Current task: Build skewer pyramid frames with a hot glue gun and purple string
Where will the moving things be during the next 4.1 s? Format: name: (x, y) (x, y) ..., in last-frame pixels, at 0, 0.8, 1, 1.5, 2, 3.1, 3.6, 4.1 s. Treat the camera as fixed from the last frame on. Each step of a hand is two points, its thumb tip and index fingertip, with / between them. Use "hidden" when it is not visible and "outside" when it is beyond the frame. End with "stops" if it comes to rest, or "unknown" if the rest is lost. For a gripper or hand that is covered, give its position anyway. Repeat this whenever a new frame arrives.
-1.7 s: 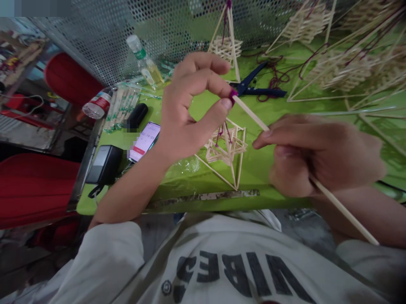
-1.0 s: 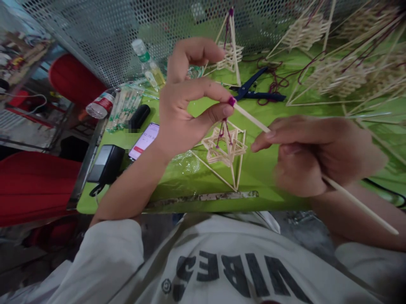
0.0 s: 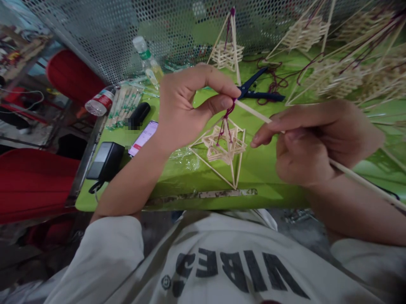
wooden skewer: (320, 155) (319, 153) (320, 156) (243, 193) (185, 157) (181, 148) (177, 151) hidden
blue hot glue gun: hidden (321, 147) (321, 147) (321, 147) (321, 147) (318, 76) (325, 71) (309, 86)
purple string: (231, 106) (231, 102) (232, 98) (235, 99) (228, 99) (227, 102) (224, 100) hidden
left hand: (236, 104)/(240, 97) (247, 111)/(236, 99) (251, 128)/(239, 108) (240, 125)/(232, 129) (217, 121)/(209, 123) (220, 123)/(201, 122) (216, 121)/(196, 118) unknown
right hand: (269, 136)/(260, 134) (281, 122)/(261, 123) (273, 129)/(272, 120) (238, 155)/(232, 159) (303, 146)/(304, 143) (313, 90)/(298, 98) (337, 77)/(288, 98) (314, 100)/(285, 110)

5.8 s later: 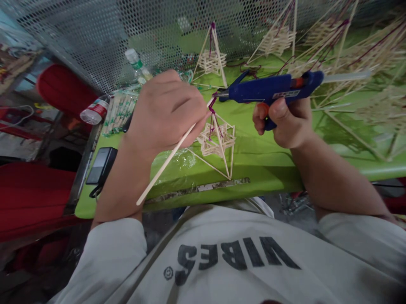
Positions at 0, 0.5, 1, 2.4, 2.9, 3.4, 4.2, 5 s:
wooden skewer: hidden hidden (174, 149) (178, 149) (180, 146) (176, 141) stops
blue hot glue gun: (274, 90) (278, 87) (276, 90) (259, 50) hidden hidden (252, 29) (274, 2)
right hand: (272, 101)/(263, 108) (277, 96)/(267, 107) (271, 105)/(264, 107) (219, 105)/(229, 86) unknown

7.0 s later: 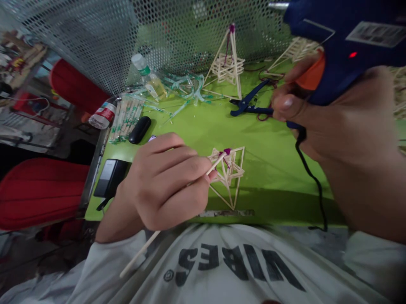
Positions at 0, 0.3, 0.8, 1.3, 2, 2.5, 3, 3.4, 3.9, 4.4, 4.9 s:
wooden skewer: (174, 213) (172, 213) (175, 205) (174, 189) (180, 200) (181, 190) (177, 192) (176, 190) (176, 184) (170, 183) (164, 184)
blue hot glue gun: (352, 35) (332, 84) (263, 135) (270, 124) (267, 114) stops
purple string: (226, 153) (225, 151) (222, 153) (221, 156) (225, 147) (221, 147) (225, 147) (225, 147) (227, 151) (226, 149) (224, 148)
left hand: (209, 175)/(202, 196) (206, 172)/(200, 190) (206, 175)/(201, 182) (201, 171)/(189, 182) (210, 169)/(202, 180) (209, 162)/(199, 172) (208, 172)/(200, 174) (210, 167)/(198, 175) (210, 171)/(197, 176) (211, 170)/(195, 170) (209, 168)/(192, 169)
right hand: (263, 106)/(286, 87) (281, 107)/(291, 109) (265, 142)/(265, 135) (265, 137)/(269, 139) (225, 162)/(220, 155) (230, 139)/(225, 131) (228, 144)/(227, 142) (227, 150)/(228, 145) (229, 153)/(227, 149) (228, 156)/(224, 144) (230, 156)/(229, 148)

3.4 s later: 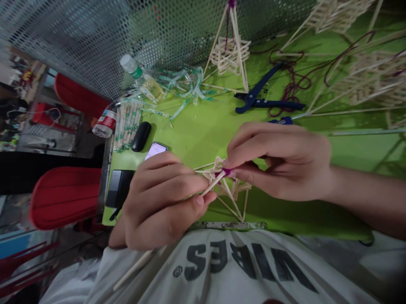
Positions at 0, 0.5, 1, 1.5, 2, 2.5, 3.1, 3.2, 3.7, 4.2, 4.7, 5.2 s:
wooden skewer: (170, 230) (170, 223) (161, 227) (154, 231) (154, 233) (150, 232) (146, 224) (145, 224) (141, 213) (141, 206) (143, 201) (145, 199)
purple string: (226, 172) (228, 177) (226, 177) (224, 176) (226, 178) (227, 182) (229, 186) (230, 187) (231, 190) (233, 193) (232, 180) (231, 179)
left hand: (210, 195)/(195, 207) (211, 199)/(194, 211) (211, 200)/(189, 208) (208, 199)/(185, 210) (212, 200)/(186, 212) (213, 205)/(189, 215) (214, 201)/(191, 213) (217, 216)/(187, 215) (211, 224)/(195, 220) (217, 215)/(197, 207) (217, 213)/(183, 194) (214, 206)/(184, 195)
right hand: (228, 176)/(229, 172) (231, 180)/(227, 179) (230, 183)/(223, 174) (232, 182)/(229, 177) (238, 178)/(228, 181) (238, 169)/(229, 176) (235, 186)/(233, 186) (235, 184)/(235, 188) (234, 189)/(236, 194) (235, 197)/(232, 194) (227, 200)/(228, 181) (223, 204)/(226, 186)

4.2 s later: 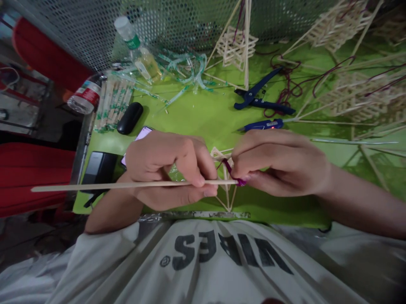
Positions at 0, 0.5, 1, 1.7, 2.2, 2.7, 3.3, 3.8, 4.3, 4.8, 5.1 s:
wooden skewer: (136, 184) (140, 178) (142, 177) (140, 174) (137, 169) (140, 169) (136, 166) (136, 172) (135, 173) (138, 173) (146, 163)
purple string: (236, 177) (237, 163) (237, 162) (237, 161) (236, 161) (239, 164) (238, 166) (237, 167) (237, 159) (238, 165) (237, 161)
left hand: (215, 199)/(200, 188) (219, 195)/(186, 175) (214, 189)/(186, 175) (216, 180)/(189, 172) (216, 181)/(186, 169) (221, 188)/(190, 171) (222, 189)/(195, 170) (227, 194)/(198, 174) (220, 186)/(189, 171) (223, 206)/(197, 172) (219, 177)/(191, 164)
right hand: (237, 180)/(234, 178) (228, 184)/(233, 165) (228, 185)/(230, 169) (226, 182)/(234, 163) (234, 167)/(234, 160) (235, 160)/(237, 159) (236, 166)/(236, 157) (235, 164)/(235, 160) (236, 160)/(237, 156) (234, 161)/(234, 159) (233, 159)/(230, 158)

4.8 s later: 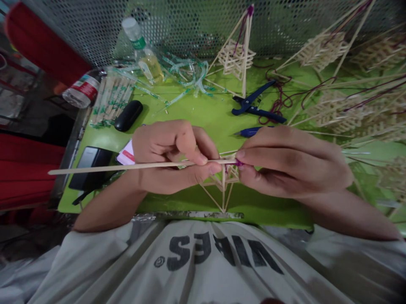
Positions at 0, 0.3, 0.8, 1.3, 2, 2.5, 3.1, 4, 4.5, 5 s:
wooden skewer: (145, 165) (154, 156) (158, 156) (160, 154) (159, 155) (158, 155) (164, 159) (160, 158) (157, 158) (159, 153)
purple string: (239, 162) (238, 159) (238, 160) (237, 165) (238, 163) (237, 167) (237, 175) (238, 167) (236, 165) (235, 158)
left hand: (224, 200)/(201, 167) (221, 172)/(195, 160) (218, 186)/(192, 160) (216, 193)/(190, 160) (216, 181)/(195, 162) (217, 182)/(192, 165) (212, 190)/(194, 171) (214, 186)/(198, 166) (215, 186)/(200, 167) (214, 179)/(189, 159)
right hand: (235, 160)/(235, 157) (234, 158)/(232, 156) (243, 157)/(238, 162) (236, 160)/(234, 167) (236, 162)/(240, 161) (237, 169)/(237, 170) (235, 169)/(240, 179) (241, 170)/(243, 170) (234, 169)/(237, 167) (236, 156)/(231, 156)

